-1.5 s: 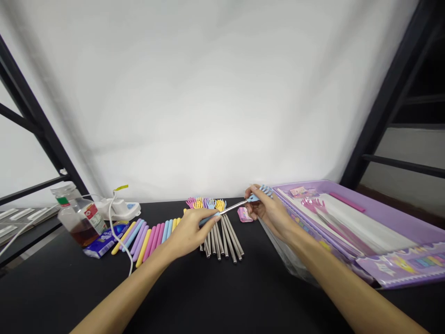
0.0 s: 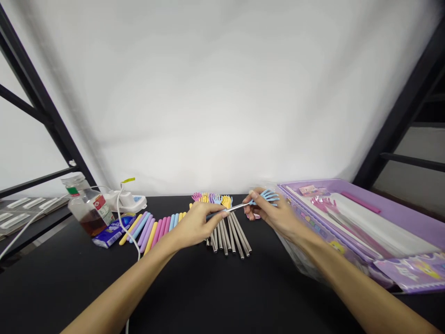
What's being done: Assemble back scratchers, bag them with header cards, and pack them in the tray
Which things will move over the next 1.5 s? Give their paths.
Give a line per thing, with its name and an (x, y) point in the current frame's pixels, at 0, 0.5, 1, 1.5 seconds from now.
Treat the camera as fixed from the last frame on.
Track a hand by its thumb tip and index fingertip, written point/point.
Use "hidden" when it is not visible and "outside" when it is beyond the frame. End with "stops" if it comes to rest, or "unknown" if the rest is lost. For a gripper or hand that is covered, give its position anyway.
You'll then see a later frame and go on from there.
left hand: (229, 212)/(223, 226) (232, 210)/(225, 224) (228, 210)/(228, 207) (229, 212)/(223, 228)
right hand: (251, 191)/(246, 203) (251, 189)/(247, 202) (252, 195)/(250, 199) (243, 206)/(242, 206)

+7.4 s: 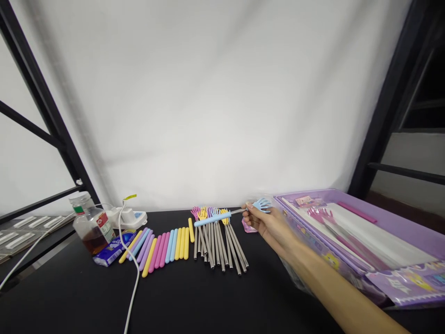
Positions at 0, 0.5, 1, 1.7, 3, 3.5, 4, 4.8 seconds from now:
blue telescopic back scratcher: (233, 212) (236, 211) (237, 209) (229, 214) (224, 195) (228, 198) (224, 203) (229, 212)
right hand: (246, 203)/(244, 208) (248, 202)/(245, 206) (250, 200)/(247, 204) (241, 205)/(240, 208) (302, 187)/(300, 188) (290, 187)/(288, 190) (257, 193)/(259, 197) (242, 203)/(243, 209)

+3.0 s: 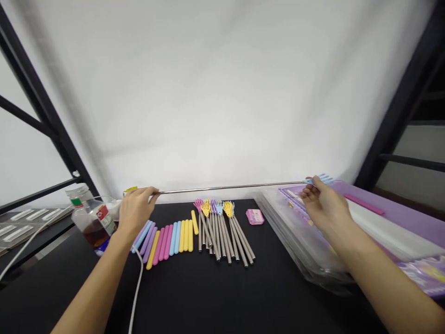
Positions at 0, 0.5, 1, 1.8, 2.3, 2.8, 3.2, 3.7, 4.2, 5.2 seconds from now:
blue telescopic back scratcher: (229, 187) (234, 190) (230, 195) (236, 204) (232, 212) (233, 212) (231, 197) (239, 189) (235, 214) (232, 209)
left hand: (160, 193)/(160, 193) (183, 196)/(181, 195) (203, 203)/(203, 198) (228, 208)/(227, 211) (232, 214)/(227, 230) (228, 214)/(225, 221) (205, 205)/(205, 204) (197, 198)/(197, 197) (232, 218)/(229, 232) (228, 213)/(223, 225)
right hand: (312, 178)/(310, 179) (299, 178)/(297, 181) (266, 184)/(267, 189) (251, 195)/(251, 201) (239, 206)/(240, 213) (241, 208)/(241, 212) (266, 185)/(270, 192) (285, 175)/(290, 184) (239, 211)/(241, 212) (238, 207)/(241, 210)

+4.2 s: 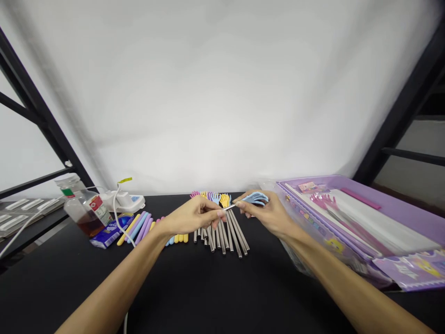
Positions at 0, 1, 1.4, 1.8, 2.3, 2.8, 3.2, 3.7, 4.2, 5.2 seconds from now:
blue telescopic back scratcher: (230, 207) (227, 202) (232, 201) (234, 200) (237, 200) (232, 203) (229, 203) (223, 199) (234, 189) (223, 205)
clear plastic bag: hidden hidden hidden hidden hidden hidden (281, 227) (219, 201) (199, 197) (205, 199)
left hand: (227, 211)/(224, 225) (223, 206)/(218, 217) (226, 207)/(227, 210) (223, 209)/(227, 206) (234, 204)/(234, 214) (233, 209)/(233, 211) (233, 202)/(236, 216) (226, 194)/(233, 195) (209, 194)/(193, 178) (210, 193)/(199, 181)
right hand: (234, 204)/(236, 205) (234, 200)/(237, 202) (240, 193)/(247, 202) (245, 191)/(245, 198) (253, 186)/(244, 186) (286, 203)/(278, 198) (263, 193)/(259, 193) (225, 216)/(224, 217) (245, 200)/(240, 204) (235, 208)/(240, 209)

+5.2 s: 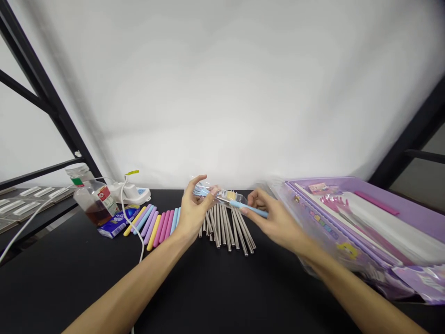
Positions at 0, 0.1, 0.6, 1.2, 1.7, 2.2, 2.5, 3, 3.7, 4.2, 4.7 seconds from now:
blue telescopic back scratcher: (231, 201) (229, 203) (215, 200) (217, 202) (229, 217) (227, 217) (230, 224) (231, 227) (239, 242) (240, 272) (240, 274)
clear plastic bag: (212, 195) (212, 196) (213, 195) (223, 208) (235, 225) (233, 223) (237, 233) (237, 233) (251, 259) (242, 267) (243, 267)
left hand: (218, 189)/(207, 176) (219, 190)/(208, 177) (216, 188)/(208, 172) (230, 205)/(214, 176) (203, 179)/(201, 170) (211, 189)/(207, 185) (207, 184)/(202, 176) (209, 188)/(192, 166) (216, 188)/(204, 172) (235, 212)/(224, 182) (238, 216)/(227, 185)
right hand: (243, 205)/(249, 206) (240, 209)/(245, 208) (241, 233)/(247, 219) (236, 230)/(239, 220) (241, 241)/(238, 233) (239, 245)/(238, 233) (241, 253)/(239, 239) (242, 255)/(238, 239) (255, 200)/(255, 206) (260, 215)/(253, 197) (261, 213)/(252, 197)

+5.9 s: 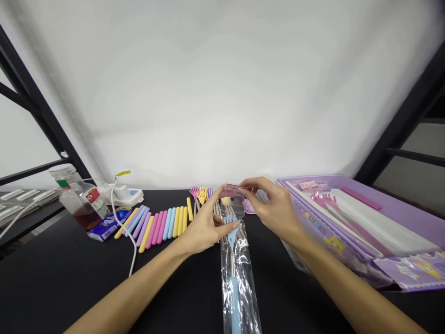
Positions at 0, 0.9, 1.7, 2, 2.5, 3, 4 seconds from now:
blue telescopic back scratcher: (234, 281) (233, 280) (233, 279) (234, 277) (234, 281) (249, 216) (338, 219)
clear plastic bag: (237, 269) (236, 269) (235, 270) (237, 268) (237, 271) (250, 218) (340, 222)
pink header card: (234, 190) (226, 197) (226, 201) (226, 199) (229, 203) (216, 166) (328, 181)
left hand: (239, 223)/(224, 186) (237, 221)/(223, 182) (238, 221)/(215, 176) (237, 218)/(213, 174) (239, 220)/(215, 178) (225, 179)/(209, 156) (344, 233)/(341, 217)
right hand: (244, 189)/(239, 188) (233, 201)/(233, 189) (233, 202)/(233, 193) (231, 204)/(232, 191) (236, 198)/(244, 183) (241, 206)/(245, 200) (327, 210)/(324, 210)

